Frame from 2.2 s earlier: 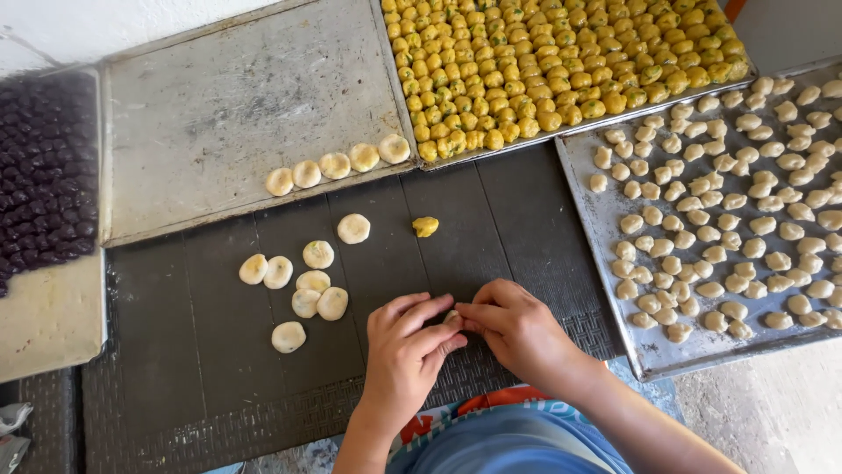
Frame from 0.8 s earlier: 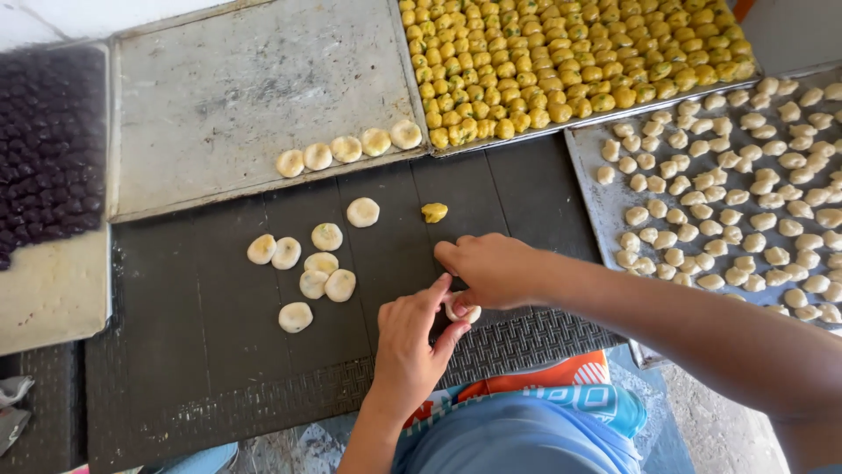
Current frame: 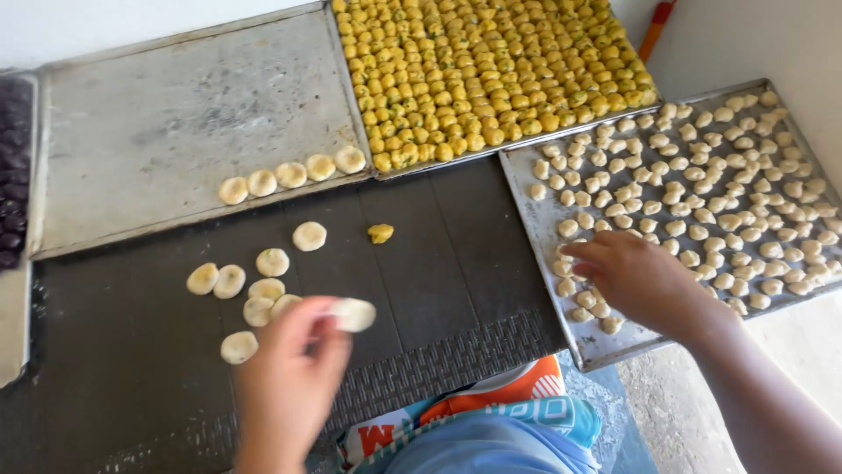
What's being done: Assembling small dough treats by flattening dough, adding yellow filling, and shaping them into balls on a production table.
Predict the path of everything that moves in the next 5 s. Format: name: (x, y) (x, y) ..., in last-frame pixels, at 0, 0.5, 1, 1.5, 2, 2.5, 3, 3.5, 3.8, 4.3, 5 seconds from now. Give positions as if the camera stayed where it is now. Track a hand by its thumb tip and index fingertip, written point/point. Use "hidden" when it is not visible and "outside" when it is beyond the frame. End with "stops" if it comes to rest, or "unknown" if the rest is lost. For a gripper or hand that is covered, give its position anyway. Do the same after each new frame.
dimpled dough disc: (350, 315) (155, 306) stops
pale dough piece: hidden hidden hidden (409, 307) (410, 302) (416, 317) (424, 313) (418, 322) (420, 323) (424, 325) (428, 338)
left hand: (335, 324)/(334, 306) (311, 334)/(308, 319) (437, 361)/(411, 300) (434, 356)/(415, 303) (401, 303)/(404, 304) (406, 323)/(409, 307) (427, 332)/(416, 317) (427, 340)/(422, 316) (421, 317)/(412, 302) (426, 340)/(399, 308) (269, 346)/(258, 339)
right hand: (577, 269)/(561, 248) (542, 254)/(539, 253) (415, 348)/(412, 306) (384, 248)/(359, 234) (412, 317)/(408, 312) (418, 318)/(415, 308) (430, 320)/(417, 310) (442, 317)/(420, 305) (441, 327)/(425, 304) (418, 333)/(423, 296) (425, 336)/(434, 333)

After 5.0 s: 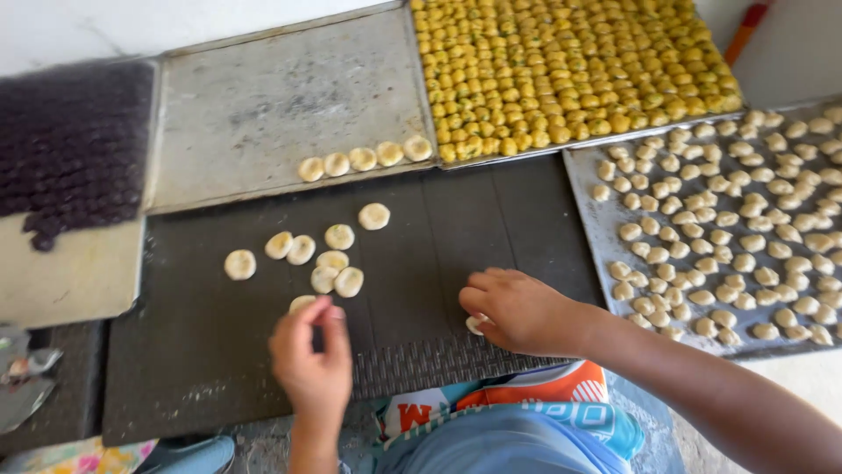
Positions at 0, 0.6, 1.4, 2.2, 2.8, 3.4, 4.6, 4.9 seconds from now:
dimpled dough disc: (374, 216) (374, 216) (371, 227) (305, 131) (281, 170) stops
dimpled dough disc: (279, 245) (279, 245) (271, 251) (250, 166) (252, 180) stops
dimpled dough disc: (303, 305) (308, 311) (248, 251) (223, 168) (225, 172) (196, 183) (213, 194) (216, 195)
pale dough piece: (476, 324) (456, 292) (399, 225) (317, 104) (287, 148) (219, 154) (236, 187) (240, 189)
left hand: (332, 310)/(324, 303) (313, 311)/(295, 298) (276, 266)/(276, 238) (255, 166)/(258, 156) (251, 186)/(249, 176) (203, 185)/(201, 158) (221, 186)/(217, 186) (222, 186)/(217, 183)
right hand: (473, 322)/(483, 320) (452, 292)/(458, 286) (374, 239)/(381, 221) (299, 135)/(298, 129) (278, 168)/(275, 162) (201, 173)/(203, 166) (226, 175)/(229, 176) (236, 177)/(238, 177)

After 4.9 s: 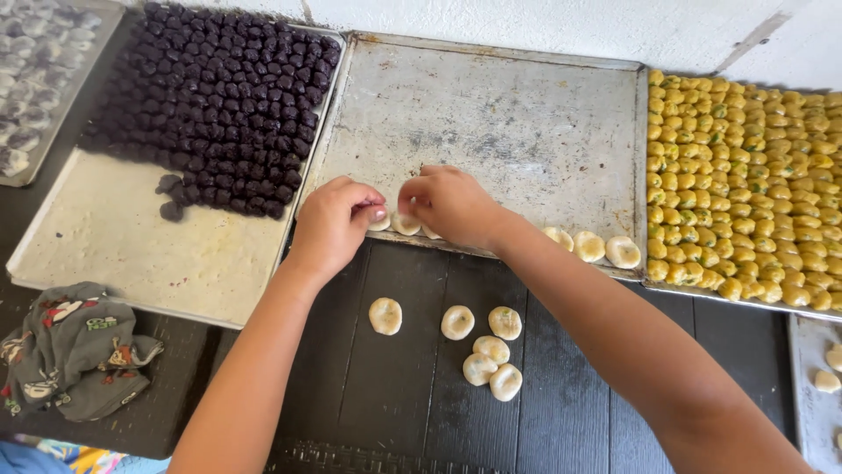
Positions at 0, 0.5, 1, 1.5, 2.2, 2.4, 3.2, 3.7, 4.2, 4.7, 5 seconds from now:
dimpled dough disc: (384, 316) (390, 325) (306, 200) (319, 207) stops
dimpled dough disc: (505, 323) (505, 323) (505, 323) (505, 323) (506, 328) (514, 329) (605, 326) (643, 204) (657, 189) (561, 212) (552, 216)
dimpled dough disc: (457, 323) (460, 336) (345, 209) stops
dimpled dough disc: (491, 349) (491, 349) (491, 349) (491, 349) (496, 349) (497, 350) (505, 372) (599, 213) (599, 220) stops
dimpled dough disc: (479, 369) (479, 369) (479, 369) (479, 369) (479, 369) (483, 368) (485, 353) (579, 199) (556, 177) (526, 209) (522, 214)
dimpled dough disc: (505, 382) (505, 382) (505, 382) (505, 382) (505, 382) (505, 382) (576, 347) (627, 222) stops
left hand: (385, 211)/(382, 206) (391, 336)/(379, 313) (310, 201)/(302, 180) (322, 207)/(319, 190) (496, 351)/(494, 324) (488, 386)/(491, 357) (510, 389)/(508, 355) (607, 221)/(608, 194) (574, 192)/(571, 175) (538, 218)/(542, 189) (529, 216)/(527, 202)
right hand: (408, 209)/(407, 208) (458, 349)/(452, 331) (345, 206)/(335, 184) (343, 211)/(345, 199) (505, 325)/(496, 317) (512, 320)/(512, 313) (585, 343)/(571, 321) (629, 231)/(617, 210) (641, 198)/(626, 189) (559, 216)/(550, 207) (553, 219)/(554, 208)

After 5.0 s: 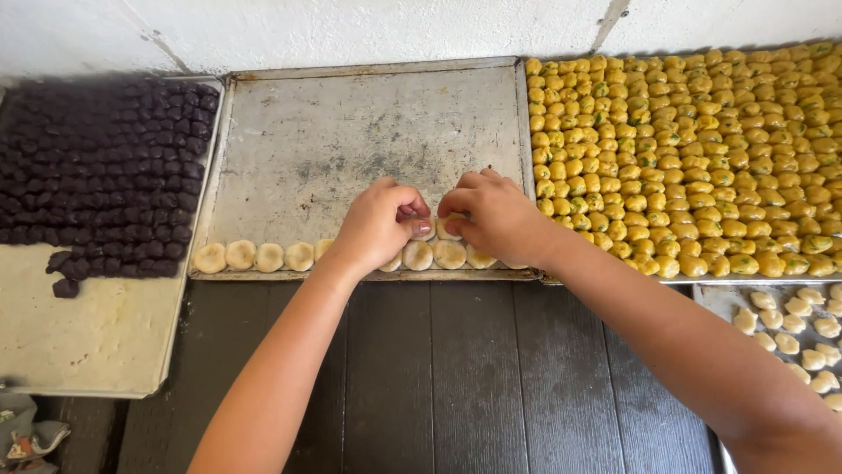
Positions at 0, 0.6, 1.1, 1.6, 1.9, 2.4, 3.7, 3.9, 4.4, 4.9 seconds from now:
pale dough piece: hidden hidden hidden (600, 443) (585, 453) (558, 469) (548, 472) (545, 473) outside (542, 456)
left hand: (429, 230)/(425, 217) (475, 272)/(458, 219) (494, 461)/(496, 401) (509, 467)/(515, 439) outside/(555, 451) outside/(555, 457) (528, 458)/outside outside/(553, 455) outside outside
right hand: (447, 231)/(449, 220) (457, 293)/(463, 222) (737, 324)/(730, 295) (609, 460)/(603, 439) outside/(555, 471) (592, 290)/(561, 261) outside outside/(554, 469) outside/(554, 461) (568, 465)/(554, 445)

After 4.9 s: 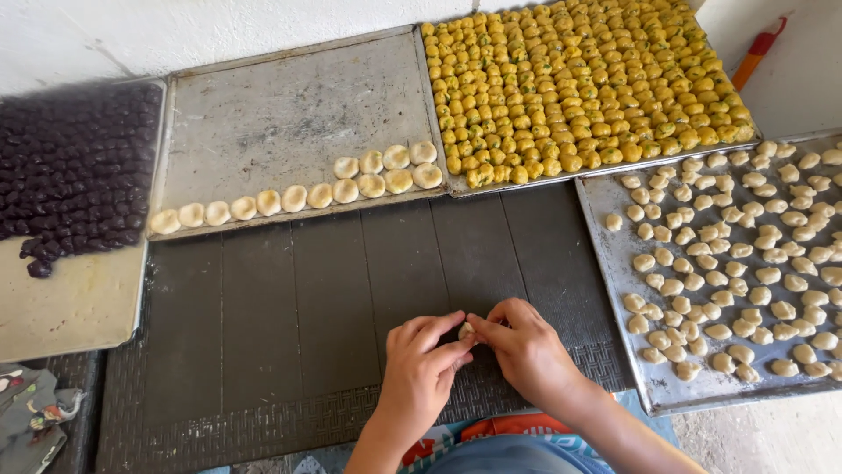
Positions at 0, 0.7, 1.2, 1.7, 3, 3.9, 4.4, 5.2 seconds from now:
pale dough piece: (466, 332) (473, 333) (482, 335) (488, 329) (358, 250) stops
pale dough piece: (613, 221) (613, 221) (613, 221) (613, 221) (489, 333) (488, 331) (487, 336) (484, 341)
yellow filling ball: hidden hidden hidden hidden hidden (519, 208) (534, 323) hidden
left hand: (468, 351)/(474, 337) (451, 339)/(459, 331) (462, 330)/(469, 316) (505, 342)/(487, 300) (499, 379)/(485, 321) (502, 379)/(493, 331) (480, 333)/(476, 314) (484, 345)/(483, 317)
right hand: (485, 331)/(470, 316) (461, 339)/(472, 297) (472, 331)/(474, 315) (495, 323)/(498, 316) (501, 369)/(483, 326) (517, 201)/(527, 194) (522, 339)/(511, 313) (491, 341)/(492, 333)

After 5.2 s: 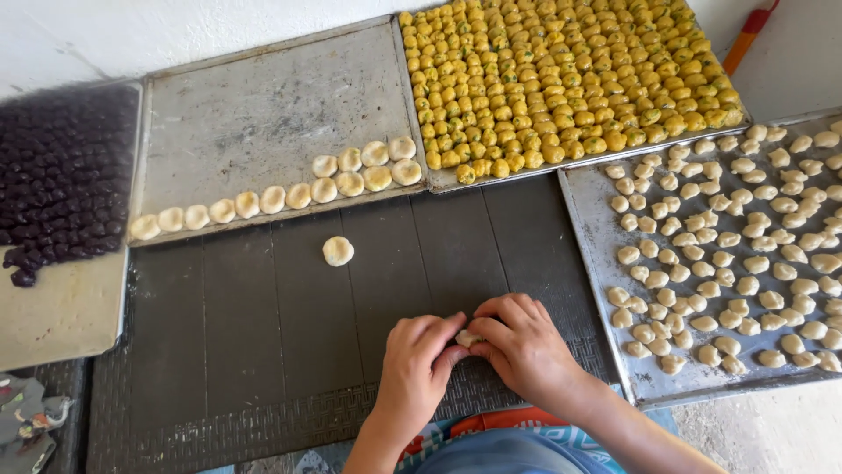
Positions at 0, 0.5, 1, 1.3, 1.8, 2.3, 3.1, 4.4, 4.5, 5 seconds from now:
pale dough piece: (467, 338) (477, 337) (458, 334) (461, 333) (466, 333) (463, 329) (336, 290) (323, 295) stops
yellow filling ball: hidden hidden hidden hidden hidden hidden hidden (463, 182) (467, 194) (467, 333)
left hand: (463, 345)/(462, 316) (469, 352)/(460, 335) (468, 352)/(463, 337) (461, 327)/(458, 325) (468, 346)/(452, 319) (438, 344)/(438, 312) (342, 306)/(340, 304) (481, 371)/(472, 319) (482, 374)/(475, 322) (461, 316)/(462, 316)
right hand: (471, 340)/(472, 332) (482, 338)/(473, 323) (478, 331)/(458, 316) (482, 330)/(464, 311) (459, 334)/(465, 304) (459, 331)/(459, 302) (626, 250)/(630, 255) (467, 194)/(469, 178) (466, 210)/(464, 186) (468, 338)/(470, 323)

